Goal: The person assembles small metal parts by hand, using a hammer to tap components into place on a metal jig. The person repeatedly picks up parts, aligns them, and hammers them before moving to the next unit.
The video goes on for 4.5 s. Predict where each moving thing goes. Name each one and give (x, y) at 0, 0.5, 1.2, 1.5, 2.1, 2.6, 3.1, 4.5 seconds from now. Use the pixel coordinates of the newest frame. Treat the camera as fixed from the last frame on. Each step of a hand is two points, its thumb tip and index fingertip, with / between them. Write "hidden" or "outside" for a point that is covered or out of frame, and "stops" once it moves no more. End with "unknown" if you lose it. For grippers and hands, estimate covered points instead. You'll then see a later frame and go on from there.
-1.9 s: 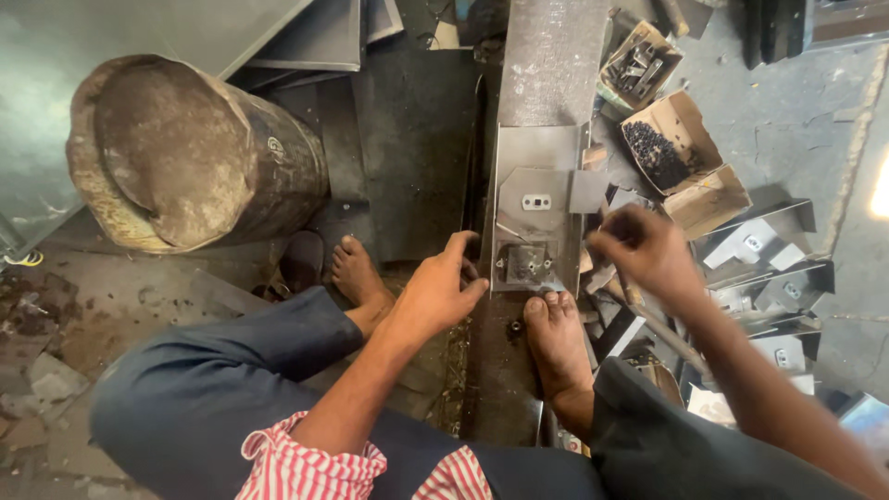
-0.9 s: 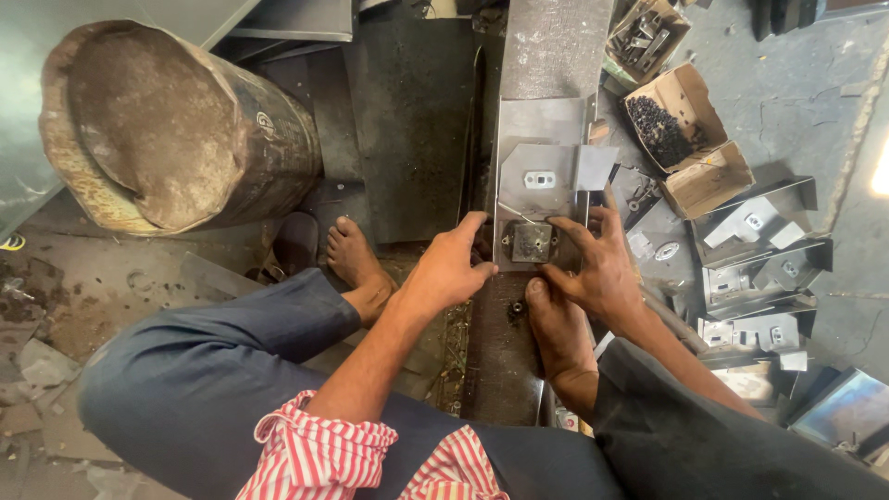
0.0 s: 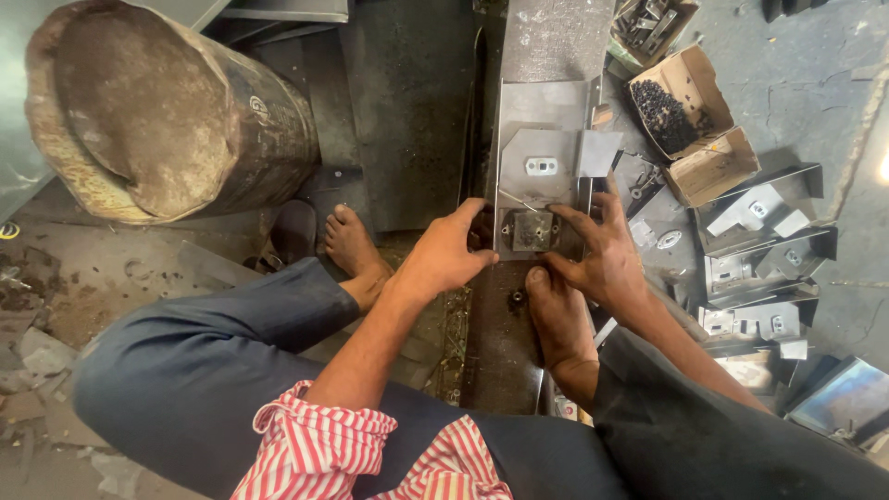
left hand: (496, 256)/(489, 206) (508, 256)/(478, 181) (524, 234)/(483, 191) (525, 232)/(483, 188) (525, 232)/(487, 189) (526, 232)/(487, 189) (533, 220)/(485, 174) (531, 220)/(495, 149)
right hand: (548, 257)/(556, 206) (550, 258)/(558, 205) (614, 166)/(613, 164) (604, 173)/(602, 189) (596, 175)/(593, 183) (605, 152)/(602, 157) (602, 173)/(596, 175) (606, 161)/(593, 157)

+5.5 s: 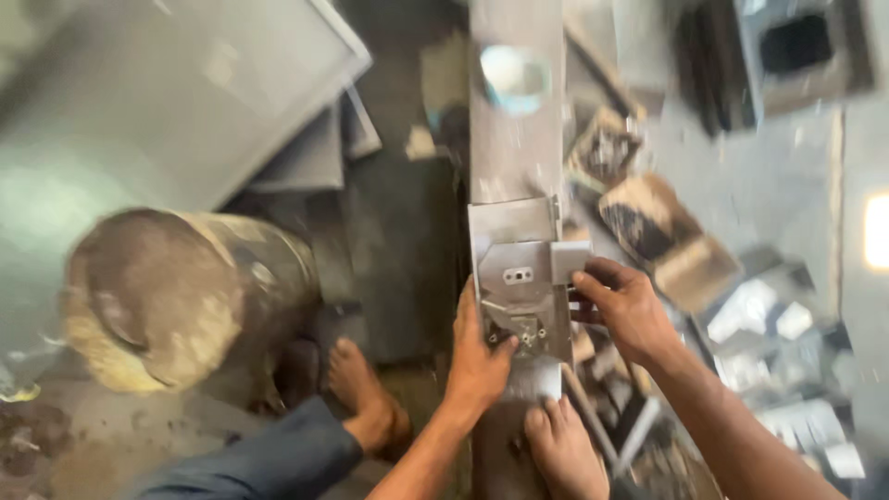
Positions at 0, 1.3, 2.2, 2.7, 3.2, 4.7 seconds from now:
steel channel lock housing: (518, 278) (497, 165) stops
metal latch plate with tab: (524, 272) (439, 285) (437, 281) (438, 279) (442, 277) (447, 296)
wooden mallet: hidden (633, 283) (516, 295) (648, 273) (527, 292) (536, 262)
left hand: (516, 334)/(476, 272) (452, 303)/(432, 280) (453, 293)/(428, 277) (454, 293)/(431, 280) (453, 286)/(422, 271) (469, 327)/(420, 273)
right hand: (580, 271)/(573, 261) (613, 375)/(608, 372) (593, 402)/(601, 397) (608, 391)/(607, 389) (580, 387)/(591, 380) (570, 360)/(581, 351)

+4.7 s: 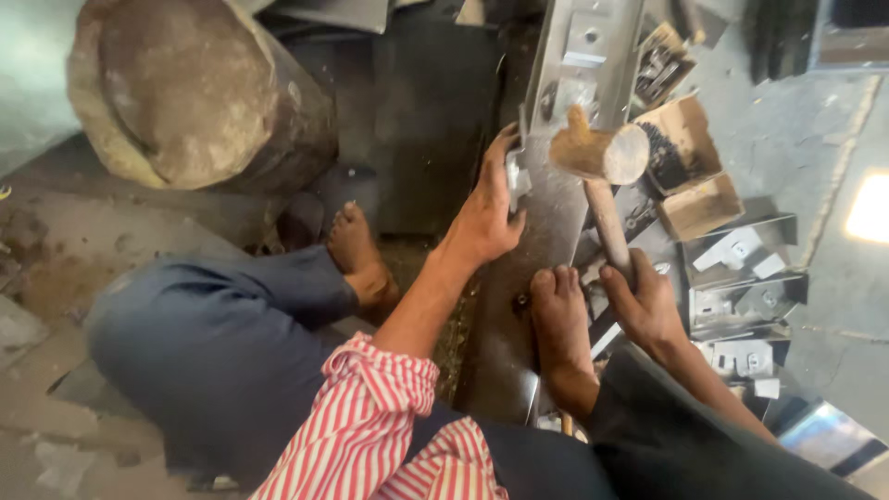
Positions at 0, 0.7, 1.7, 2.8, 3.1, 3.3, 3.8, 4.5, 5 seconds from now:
metal latch plate with tab: (518, 167) (517, 171) (509, 174) (504, 176) (481, 161) (510, 207) (515, 221) (513, 202) (559, 184)
wooden mallet: (600, 167) (585, 195) (571, 188) (771, 220) (652, 176) (611, 196) (555, 245) hidden hidden
left hand: (524, 209)/(506, 130) (534, 224)/(514, 143) (529, 226)/(501, 141) (522, 226)/(497, 140) (511, 210)/(472, 134) (496, 172)/(474, 163) (520, 178)/(517, 181) (507, 141)/(502, 159) (534, 103)/(556, 110)
right hand: (607, 264)/(615, 262) (614, 298)/(628, 291) (616, 286)/(625, 285) (643, 285)/(646, 299) (629, 288)/(637, 286) (603, 300)/(608, 303) (630, 321)/(640, 314) (617, 351)/(623, 344) (615, 230)/(603, 235)

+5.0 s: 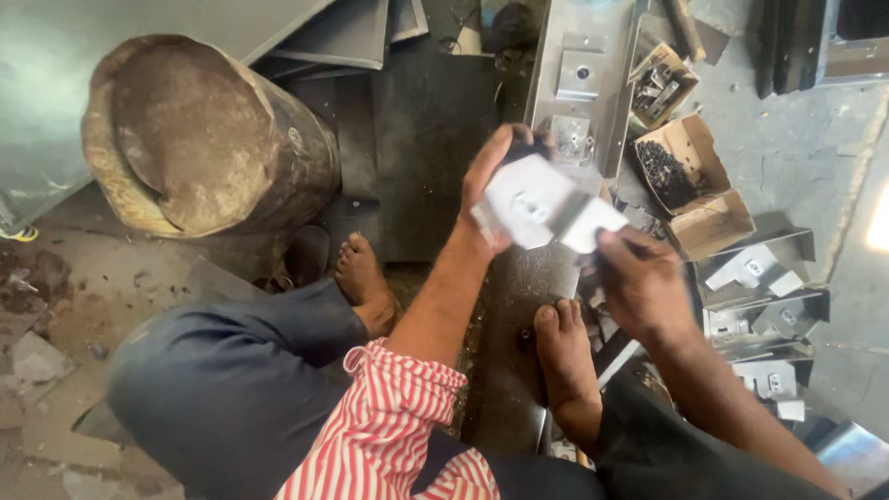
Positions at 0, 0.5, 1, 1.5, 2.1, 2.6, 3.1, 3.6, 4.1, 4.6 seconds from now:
steel channel lock housing: (581, 86) (566, 151) (558, 205) (559, 199) (561, 204) (562, 204) (562, 206) (561, 200) (560, 210) (561, 208)
metal latch plate with tab: (539, 206) (622, 118) (560, 195) (565, 196) (565, 196) (565, 196) (565, 196) (565, 196) (563, 204) (562, 209)
left hand: (504, 133)/(525, 139) (520, 220)/(513, 172) (520, 234)/(502, 205) (510, 289)/(496, 239) (514, 293)/(500, 242) (516, 294)/(502, 241) (544, 270)/(495, 211) (543, 260)/(499, 221) (542, 262)/(497, 225) (543, 258)/(505, 225)
right hand: (600, 246)/(590, 251) (684, 148)/(670, 151) (620, 193)/(618, 198) (562, 285)/(581, 232) (563, 285)/(570, 235) (561, 284)/(569, 235) (563, 285)/(569, 236) (559, 281)/(568, 234) (618, 203)/(614, 206) (612, 222)/(609, 229)

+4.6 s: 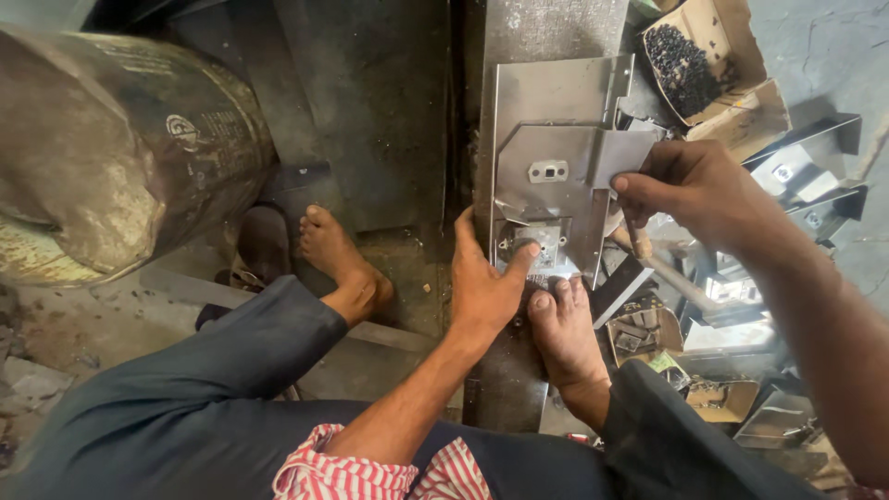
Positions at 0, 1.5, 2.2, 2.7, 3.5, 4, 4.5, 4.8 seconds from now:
steel channel lock housing: (553, 169) (546, 176) (573, 186) (574, 137) (607, 29) stops
metal latch plate with tab: (556, 169) (556, 165) (556, 165) (533, 130) (613, 59) stops
long-handled hammer: hidden hidden (665, 169) (694, 177) stops
left hand: (534, 246)/(484, 204) (537, 245)/(489, 204) (500, 207)/(516, 172) (576, 220)/(583, 211) (691, 201)/(711, 191) (643, 280)/(656, 270) (609, 272)/(618, 260) (619, 271)/(626, 251)
right hand: (621, 187)/(617, 191) (619, 211)/(618, 208) (682, 230)/(696, 230) (585, 197)/(578, 200) (586, 203)/(594, 199) (569, 199)/(576, 197) (574, 196)/(582, 165) (608, 182)/(623, 165)

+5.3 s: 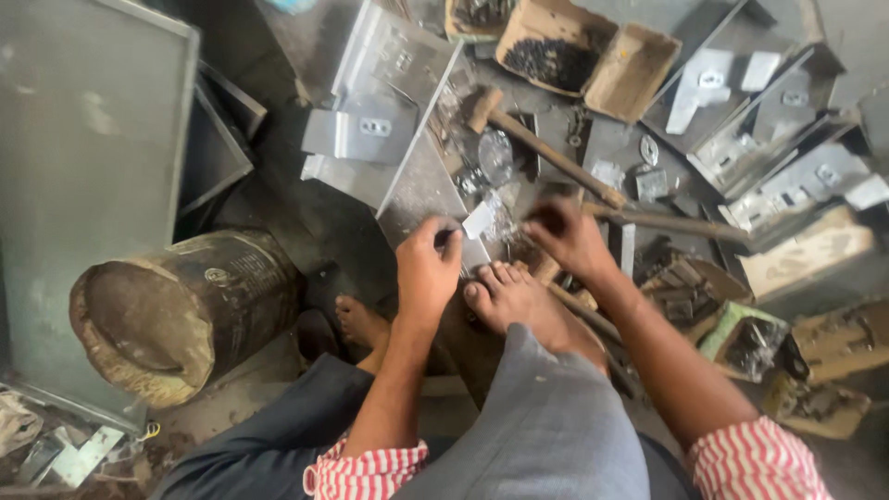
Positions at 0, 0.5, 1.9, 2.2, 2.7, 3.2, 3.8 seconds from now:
wooden mallet: (550, 275) (550, 275) (550, 275) (543, 258) (575, 182) (696, 132) (686, 57)
small flat metal strip: (481, 218) hidden (462, 220) (444, 203) (448, 196) stops
left hand: (461, 234)/(455, 220) (416, 240)/(411, 225) (454, 217)/(447, 204) (437, 205)/(424, 198) (440, 196)/(424, 202) (440, 200)/(421, 202) (438, 200)/(409, 194)
right hand: (526, 238)/(533, 223) (509, 189)/(509, 173) (487, 212)/(488, 201) (490, 285)/(485, 268) (570, 260)/(569, 254) (585, 228)/(582, 241) (602, 186)/(589, 209)

